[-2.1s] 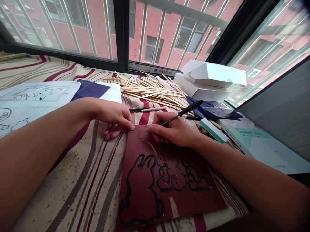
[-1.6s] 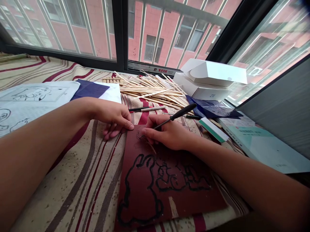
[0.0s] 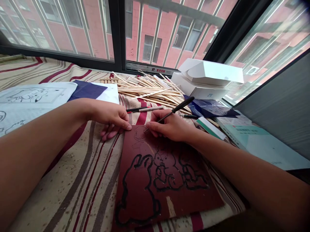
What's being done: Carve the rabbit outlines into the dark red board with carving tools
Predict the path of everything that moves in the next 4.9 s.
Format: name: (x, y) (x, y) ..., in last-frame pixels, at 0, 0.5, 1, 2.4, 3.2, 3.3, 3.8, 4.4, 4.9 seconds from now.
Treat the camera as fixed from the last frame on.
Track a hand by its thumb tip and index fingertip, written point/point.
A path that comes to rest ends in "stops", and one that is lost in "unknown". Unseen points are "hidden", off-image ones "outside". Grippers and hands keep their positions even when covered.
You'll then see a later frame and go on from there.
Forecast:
black-handled carving tool: (173, 111) (174, 111) (174, 112) (174, 111) (175, 110) (178, 107) (146, 119) stops
wooden-handled carving knife: (151, 109) (151, 109) (151, 109) (151, 109) (151, 109) (151, 109) (151, 108) (165, 102) (185, 81)
right hand: (144, 126)/(154, 129) (145, 124)/(155, 126) (146, 128)/(156, 131) (146, 126)/(156, 128) (144, 121)/(155, 124) (150, 113)/(158, 117) (159, 110)/(155, 108) (171, 101)/(173, 100) (183, 83)/(183, 86)

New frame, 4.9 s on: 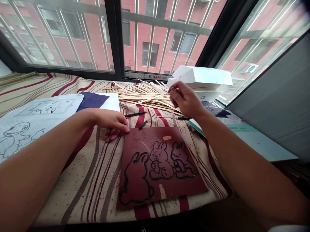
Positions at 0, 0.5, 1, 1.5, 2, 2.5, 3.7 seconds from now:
wooden-handled carving knife: (172, 90) hidden hidden hidden hidden hidden (147, 119)
green and white sanding block: (196, 127) (170, 133) (149, 138) (161, 115) (188, 106) (182, 112) (182, 125)
left hand: (132, 133)/(120, 133) (129, 133)/(126, 130) (127, 134)/(128, 130) stops

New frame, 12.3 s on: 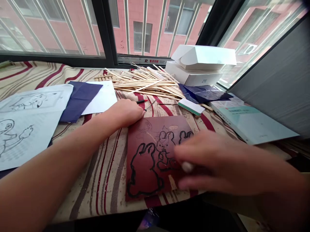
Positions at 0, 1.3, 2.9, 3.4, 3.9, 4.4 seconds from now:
dark red board with rabbit outlines: (162, 153) (159, 143) hidden (154, 145) stops
wooden-handled carving knife: (188, 168) (163, 102) (149, 121) (149, 123) (150, 123) (151, 121)
right hand: (177, 173)/(199, 169) (162, 46)/(162, 87) (139, 79)/(146, 99) (136, 81)/(143, 100) (144, 79)/(149, 100) (145, 79)/(150, 99)

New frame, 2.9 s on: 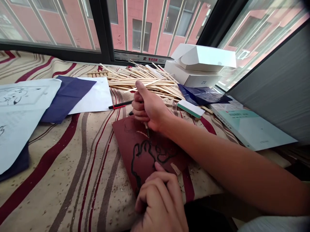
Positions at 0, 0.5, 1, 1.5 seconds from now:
right hand: (136, 77)/(144, 99) (133, 78)/(140, 101) (142, 77)/(147, 100) (143, 77)/(148, 100)

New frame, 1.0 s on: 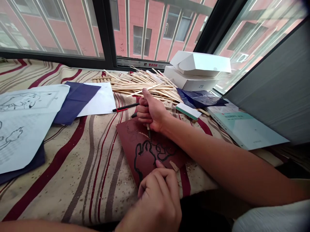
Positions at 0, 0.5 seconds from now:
left hand: (162, 181)/(159, 174) (127, 114)/(118, 120)

